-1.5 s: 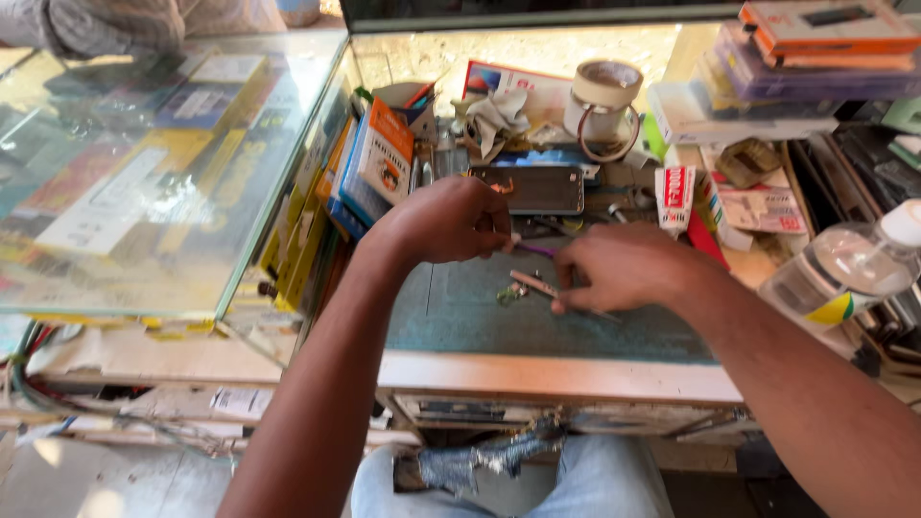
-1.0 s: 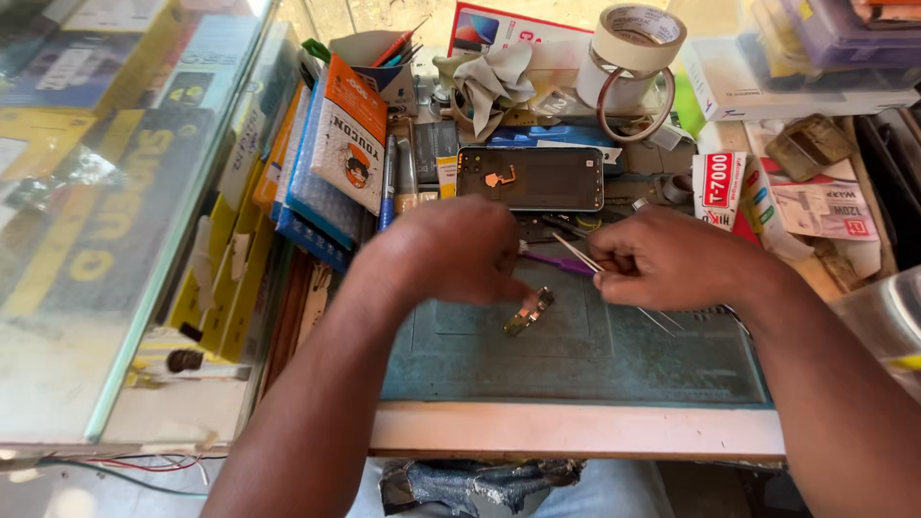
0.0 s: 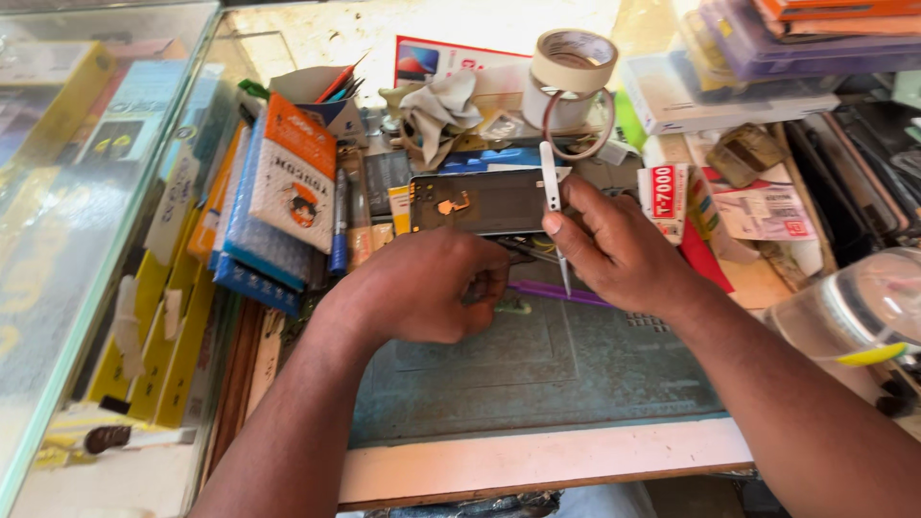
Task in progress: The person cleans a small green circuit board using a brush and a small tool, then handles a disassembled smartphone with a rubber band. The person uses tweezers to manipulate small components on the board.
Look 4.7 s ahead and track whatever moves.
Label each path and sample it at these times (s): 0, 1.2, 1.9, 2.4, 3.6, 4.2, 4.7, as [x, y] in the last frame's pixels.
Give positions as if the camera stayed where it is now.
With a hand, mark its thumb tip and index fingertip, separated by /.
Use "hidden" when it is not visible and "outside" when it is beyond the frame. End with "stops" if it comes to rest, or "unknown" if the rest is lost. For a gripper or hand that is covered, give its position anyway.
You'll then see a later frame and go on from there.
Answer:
small green circuit board: [514, 305] [499, 310] [495, 315] [489, 304] [492, 328] stops
metal tweezers: [555, 216] [598, 242] [582, 279] [611, 282] [577, 294] stops
purple toothbrush: [564, 294] [564, 294] [545, 277] [546, 285] hidden hidden hidden
left hand: [474, 311]/[476, 301] [473, 308]/[474, 309] [464, 321]/[473, 311] [458, 307]/[464, 298] [474, 327]/[490, 316] stops
right hand: [546, 222]/[548, 214] [532, 237]/[517, 235] [543, 301]/[537, 265] [556, 304]/[556, 268] [530, 331]/[516, 323] stops

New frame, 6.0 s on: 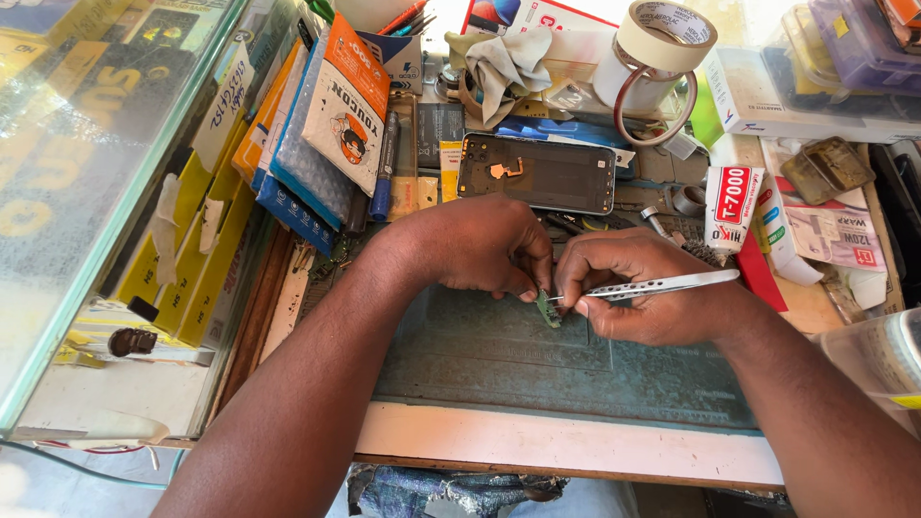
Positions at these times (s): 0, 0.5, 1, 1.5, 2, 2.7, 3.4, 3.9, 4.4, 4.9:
small green circuit board: [547, 308] [545, 300] [540, 295] [540, 295] [539, 295] [549, 279] [579, 285] [614, 212] [593, 233] [574, 202]
metal tweezers: [648, 286] [645, 285] [639, 291] [645, 281] [636, 294] [663, 282] [675, 236] [687, 184] [677, 192] [683, 214]
left hand: [527, 299]/[537, 292] [525, 297]/[545, 284] [517, 303]/[543, 284] [518, 297]/[543, 282] [517, 300]/[537, 283] [534, 294]/[548, 279] [567, 266]/[574, 265] [590, 217]/[572, 246] [586, 240]/[574, 243] [581, 238]/[576, 226]
right hand: [584, 312]/[574, 304] [581, 305]/[575, 295] [576, 311]/[570, 294] [578, 310]/[572, 295] [573, 315]/[566, 294] [587, 301]/[581, 282] [612, 249]/[608, 247] [710, 148]/[656, 189] [681, 163]/[644, 192] [628, 203]/[620, 202]

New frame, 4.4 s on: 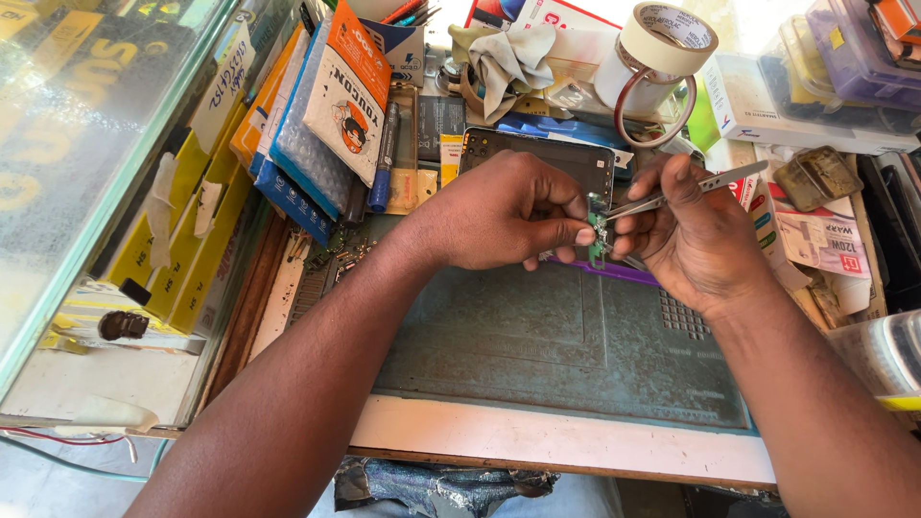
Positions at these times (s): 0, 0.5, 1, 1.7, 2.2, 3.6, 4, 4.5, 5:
small green circuit board: [597, 230] [580, 198] [572, 191] [575, 196] [577, 204] [575, 204] [576, 213] [578, 225] [562, 272]
metal tweezers: [682, 191] [689, 213] [683, 245] [683, 246] [685, 262] [703, 233] [701, 237] [710, 234] [655, 217]
left hand: [590, 236]/[578, 239] [586, 235]/[580, 223] [577, 220]/[591, 200] [585, 226]/[585, 215] [587, 241]/[562, 232] [573, 229]/[591, 204] [567, 232]/[589, 211] [569, 237]/[594, 221] [559, 241]/[572, 259]
right hand: [687, 162]/[648, 191] [635, 201]/[626, 200] [613, 225]/[625, 204] [612, 223]/[626, 206] [601, 235]/[618, 219] [622, 221]/[627, 203] [618, 224]/[622, 208] [632, 211]/[630, 195] [608, 225]/[614, 217]

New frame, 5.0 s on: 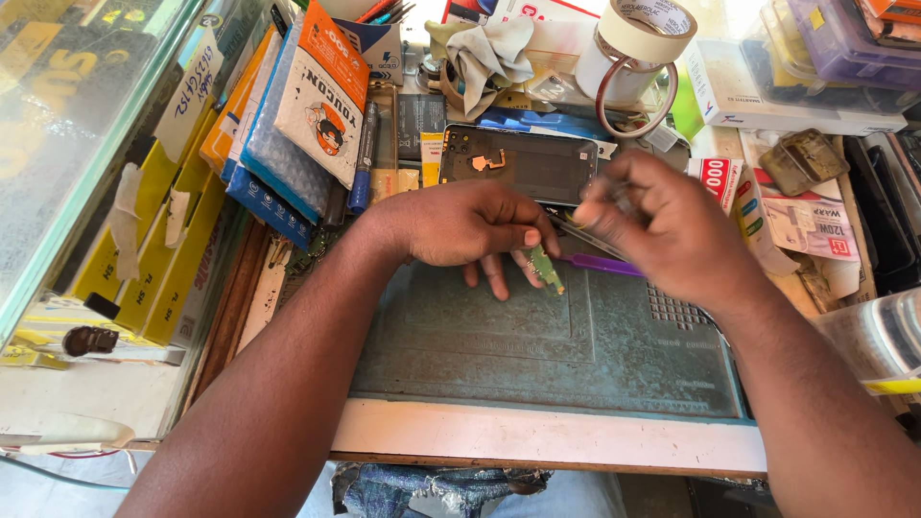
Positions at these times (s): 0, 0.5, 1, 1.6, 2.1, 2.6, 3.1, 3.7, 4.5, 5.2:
small green circuit board: [545, 268] [529, 275] [530, 288] [540, 321] [545, 299] [524, 272] [526, 286] [526, 282] [523, 275] [513, 291]
metal tweezers: [633, 209] [599, 184] [640, 228] [606, 242] [615, 269] stops
black cleaning brush: hidden hidden hidden hidden [716, 292] [716, 292] [639, 258] [670, 225] [693, 165] [567, 276]
T-7000 glue tube: [715, 180] [715, 180] [715, 180] [715, 180] [715, 180] [715, 180] [592, 236] [669, 268] [639, 187] [639, 187]
left hand: [540, 237]/[555, 254] [529, 243]/[530, 262] [529, 264]/[528, 268] [519, 311]/[518, 305] [513, 301]/[516, 298] [500, 273]/[500, 268] [502, 282]/[502, 276] [501, 281]/[502, 278] [505, 281]/[499, 280] [498, 289]/[488, 288]
right hand: [588, 218]/[595, 210] [593, 201]/[607, 164] [614, 240]/[620, 212] [597, 261]/[600, 228] [679, 242]/[695, 208] [712, 280]/[720, 241] [631, 272]/[623, 228] [653, 283]/[678, 206] [670, 187]/[675, 170] [580, 295]/[559, 269]

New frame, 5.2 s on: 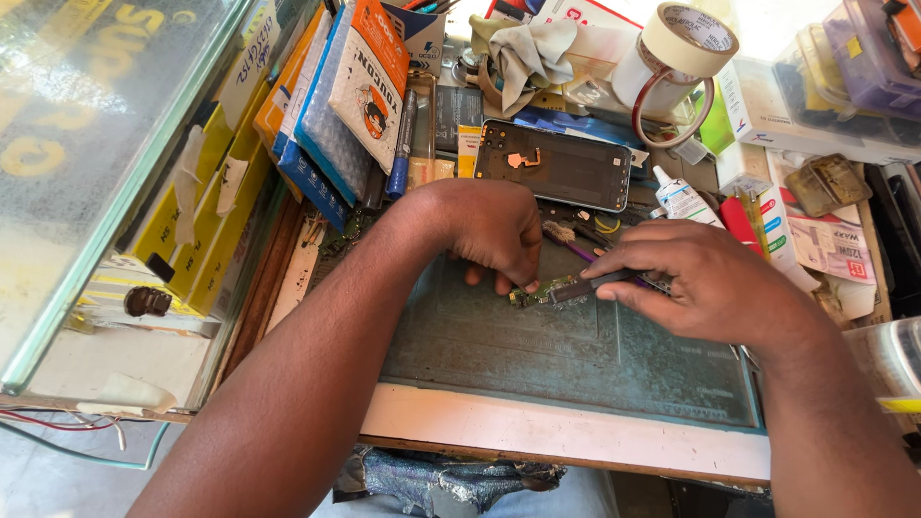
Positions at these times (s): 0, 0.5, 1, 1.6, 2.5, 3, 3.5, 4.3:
small green circuit board: [541, 294] [545, 291] [566, 267] [605, 239] [595, 249] [605, 245] [598, 252] [619, 239]
black cleaning brush: [597, 283] [591, 288] [635, 262] [641, 247] [633, 255] [648, 246] [655, 244] [696, 257]
left hand: [526, 291]/[514, 289] [531, 291]/[514, 292] [550, 275]/[538, 273] [577, 253]/[574, 249] [560, 263]/[556, 260] [565, 258]/[567, 253] [564, 263]/[562, 261] [592, 247]/[592, 240]
right hand: [609, 304]/[588, 277] [594, 306]/[593, 281] [648, 282]/[638, 254] [643, 271]/[649, 242] [639, 273]/[657, 252] [634, 263]/[645, 242] [638, 264]/[657, 242] [651, 264]/[645, 209]

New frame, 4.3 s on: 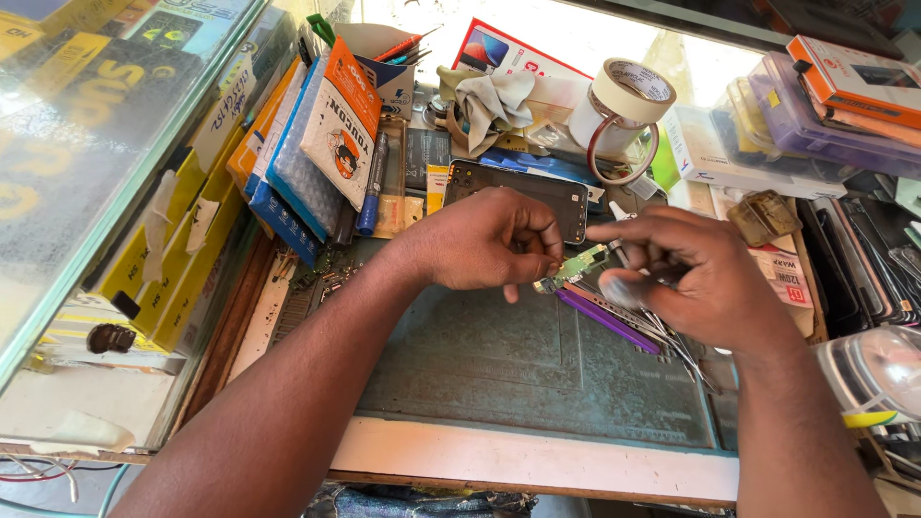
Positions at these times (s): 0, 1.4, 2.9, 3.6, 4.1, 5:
small green circuit board: [574, 268] [606, 230] [562, 205] [558, 189] [570, 199] [575, 199]
black cleaning brush: [640, 282] [681, 263] [598, 209] [606, 219] [620, 216] [616, 253]
left hand: [551, 275]/[551, 269] [581, 252]/[569, 226] [557, 216]/[534, 219] [550, 208]/[529, 212] [569, 215]/[542, 217] [566, 220]/[547, 222]
right hand: [604, 290]/[595, 240] [624, 252]/[630, 212] [605, 245]/[602, 200] [607, 254]/[609, 197] [615, 253]/[627, 175] [616, 281]/[598, 223]

